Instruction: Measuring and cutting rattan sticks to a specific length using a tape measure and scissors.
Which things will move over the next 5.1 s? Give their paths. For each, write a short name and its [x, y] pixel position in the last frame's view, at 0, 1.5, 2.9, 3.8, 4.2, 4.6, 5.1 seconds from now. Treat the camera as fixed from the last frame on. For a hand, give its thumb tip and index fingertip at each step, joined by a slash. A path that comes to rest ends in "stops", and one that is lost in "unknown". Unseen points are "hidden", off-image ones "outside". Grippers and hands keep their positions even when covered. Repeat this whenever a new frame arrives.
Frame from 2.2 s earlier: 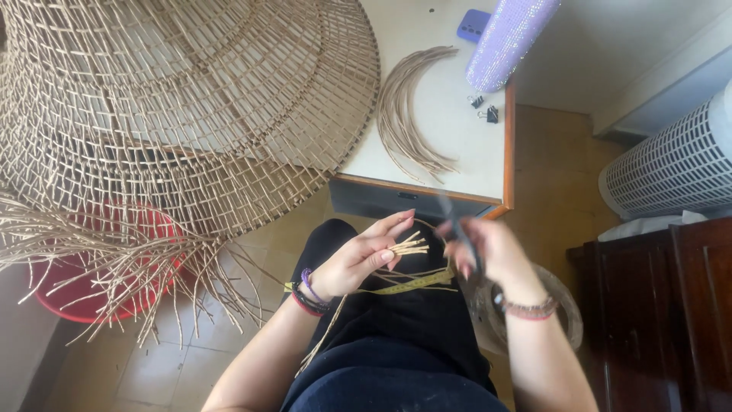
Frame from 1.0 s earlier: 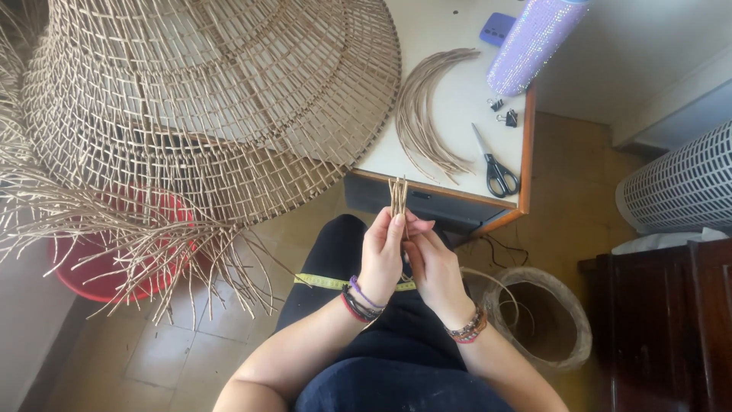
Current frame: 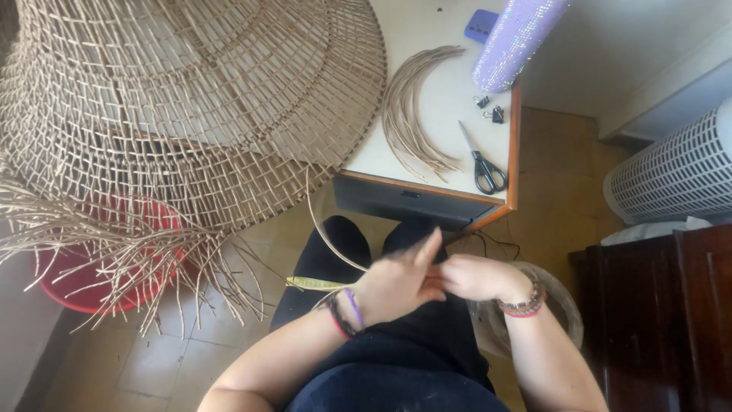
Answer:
black-handled scissors: [480, 164] [445, 253] [479, 166] stops
yellow tape measure: [332, 286] [332, 286] [332, 286] [332, 286] [376, 283] [385, 293] [368, 293]
bundle of cut rattan sticks: [372, 271] [365, 266] [376, 260] [404, 106] hidden hidden hidden
long rattan strand: hidden [483, 226] [454, 214] [445, 228] [420, 238] [427, 238] [397, 287]
left hand: [441, 298]/[438, 229] [401, 255]/[402, 259] [405, 228]/[409, 245] [400, 129]/[386, 105] [335, 301]/[330, 283] [355, 292]/[349, 290] [389, 289]/[386, 277]
right hand: [433, 286]/[443, 291] [433, 276]/[434, 269] [446, 234]/[427, 206] [457, 251]/[433, 243] [431, 259]/[422, 264] [441, 258]/[435, 260] [405, 285]/[401, 291]

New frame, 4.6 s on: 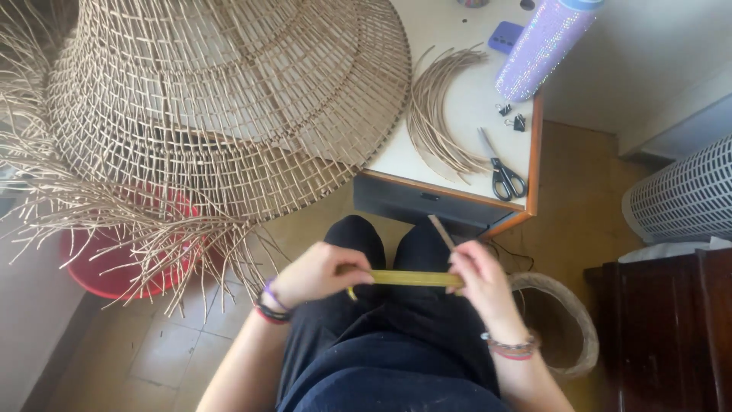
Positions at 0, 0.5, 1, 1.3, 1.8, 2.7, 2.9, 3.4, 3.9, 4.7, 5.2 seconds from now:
yellow tape measure: [406, 278] [395, 272] [398, 244] [406, 256] [420, 239] [412, 240] [410, 238] [394, 217] [392, 215] [388, 217] [437, 262]
long rattan strand: [444, 235] [414, 279] [415, 245] [418, 245] [430, 250] [421, 246] [418, 245] [394, 216] [385, 215] [380, 218] [439, 253]
left hand: [373, 281]/[367, 279] [408, 278]/[405, 267] [399, 239]/[394, 221] [404, 239]/[407, 234] [419, 248]/[416, 217] [419, 234]/[416, 221] [410, 226]/[407, 222] [301, 165]/[300, 167] [266, 175]/[267, 174] [247, 177]/[250, 177] [425, 230]/[428, 206]
right hand: [457, 255]/[451, 257] [422, 277]/[417, 283] [425, 263]/[421, 270] [430, 264]/[428, 269] [437, 263]/[434, 272] [425, 259]/[423, 264] [427, 259]/[424, 258] [482, 261]/[472, 263] [496, 257]/[487, 260] [507, 262]/[496, 264] [483, 269]/[475, 266]

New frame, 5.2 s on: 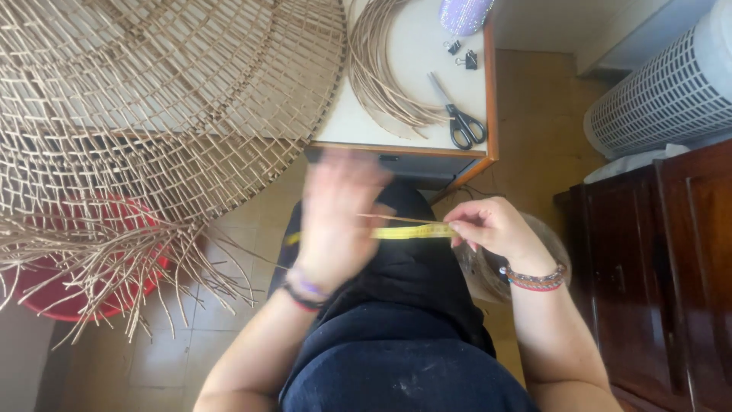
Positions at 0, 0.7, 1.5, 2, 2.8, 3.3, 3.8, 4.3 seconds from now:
black-handled scissors: [456, 116] [456, 116] [451, 114] [457, 115] [404, 233] [423, 210] [460, 120] [461, 122]
yellow tape measure: [400, 232] [410, 229] [389, 264] stops
long rattan strand: [406, 219] [337, 236] [398, 206] [403, 204] [437, 195] [430, 200] [423, 204] [461, 228]
bundle of cut rattan sticks: hidden hidden hidden hidden hidden [350, 231] [355, 228] [384, 268]
left hand: [383, 200]/[382, 174] [406, 224]/[404, 227] [369, 214]/[369, 215] [368, 211]/[372, 218] [383, 221]/[390, 226] [386, 222]/[383, 240] [389, 221]/[387, 240] [392, 194]/[389, 194]
right hand: [453, 227]/[444, 225] [419, 229]/[411, 230] [472, 143]/[480, 119] [464, 137]/[477, 132] [388, 264]/[392, 235] [412, 241]/[413, 228] [458, 132]/[462, 119] [393, 211]/[377, 224]

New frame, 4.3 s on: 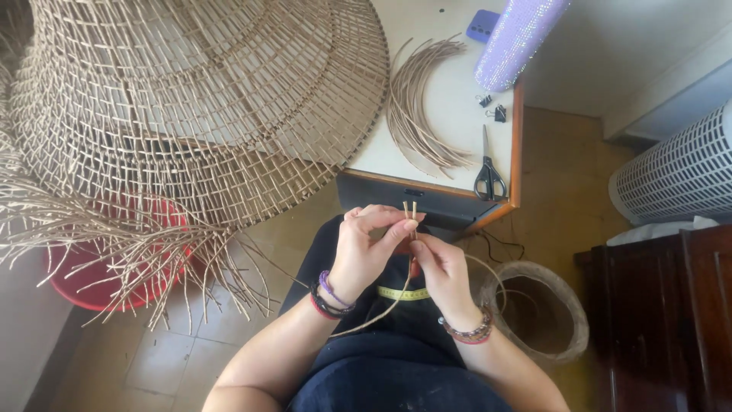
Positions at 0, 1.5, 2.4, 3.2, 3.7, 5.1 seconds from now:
black-handled scissors: [487, 169] [487, 169] [496, 224] [437, 271] [490, 177] [485, 168]
long rattan strand: [480, 263] [462, 237] [455, 205] [474, 216] [462, 224] [410, 230]
bundle of cut rattan sticks: [403, 292] [384, 274] [358, 256] [371, 278] [388, 262] [419, 260]
left hand: [418, 223]/[415, 224] [436, 253]/[432, 267] [389, 237]/[389, 251] [406, 272]/[395, 293] [414, 256]/[417, 273] [384, 192]/[399, 206]
right hand: [417, 239]/[400, 250] [461, 210]/[461, 205] [472, 256]/[474, 230] [433, 303]/[428, 298] [493, 195]/[501, 186] [415, 237]/[408, 258]

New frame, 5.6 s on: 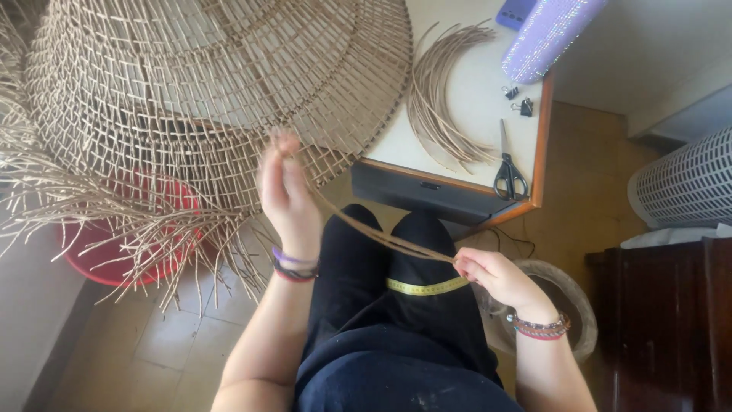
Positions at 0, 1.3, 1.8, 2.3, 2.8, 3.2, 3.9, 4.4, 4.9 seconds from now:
black-handled scissors: [507, 166] [502, 249] [455, 249] [454, 262] [515, 167] [509, 163] stops
long rattan strand: [400, 243] [461, 204] [504, 222] [497, 234] [474, 229] [453, 216] [479, 258] [480, 247] [425, 255]
bundle of cut rattan sticks: [366, 231] [368, 240] [369, 272] [372, 278] [382, 264] [382, 263] [415, 251] [410, 235] [369, 233]
left hand: [287, 160]/[291, 140] [398, 214]/[398, 230] [416, 242]/[409, 265] [422, 259]/[415, 281] [425, 244]/[424, 263] [408, 209]/[416, 230] [405, 194]/[420, 206] [383, 159]/[402, 172] [330, 161]/[308, 123]
right hand: [464, 259]/[457, 271] [485, 275]/[485, 252] [441, 284]/[440, 262] [450, 288]/[440, 282] [516, 186]/[526, 174] [468, 223]/[454, 241] [420, 236]/[409, 240] [406, 224]/[398, 245] [462, 264]/[450, 265]

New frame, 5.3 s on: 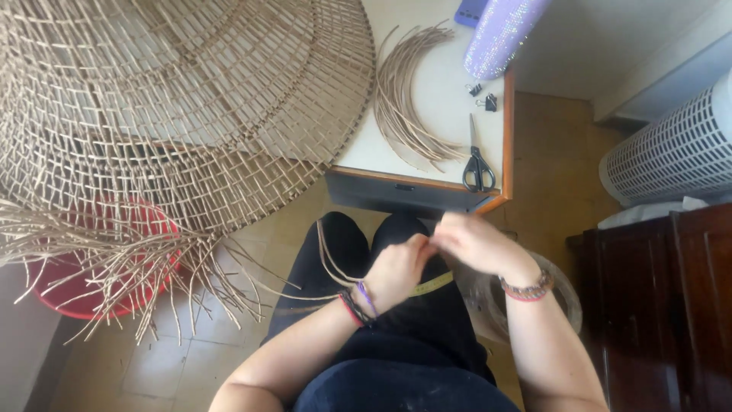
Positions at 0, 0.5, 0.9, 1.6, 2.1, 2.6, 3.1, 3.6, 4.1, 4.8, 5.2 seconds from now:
black-handled scissors: [476, 159] [476, 158] [466, 241] [438, 254] [477, 160] [473, 152] stops
long rattan strand: [420, 234] [445, 207] [438, 197] [448, 225] [444, 230] [408, 228] [463, 263] [382, 229] [387, 233] [441, 238] [465, 211]
bundle of cut rattan sticks: [372, 279] [360, 252] [355, 244] [379, 270] [377, 252] [373, 240] [386, 229] [374, 218] [340, 207] [380, 274] [374, 253]
left hand: [433, 249]/[426, 248] [393, 226]/[400, 238] [376, 221]/[387, 232] [405, 261]/[403, 281] [400, 239]/[405, 260] [378, 212]/[386, 235] [382, 205]/[397, 205] [332, 153]/[351, 156] [259, 151]/[278, 152] [435, 252]/[428, 253] [408, 231]/[409, 243]
right hand: [437, 235]/[432, 241] [475, 181]/[491, 175] [459, 271]/[458, 258] [445, 278]/[438, 284] [477, 183]/[493, 170] [416, 236]/[408, 247] [400, 228]/[392, 231] [394, 238]/[389, 257] [418, 249]/[418, 269] [445, 227]/[446, 234] [474, 173]/[492, 166]

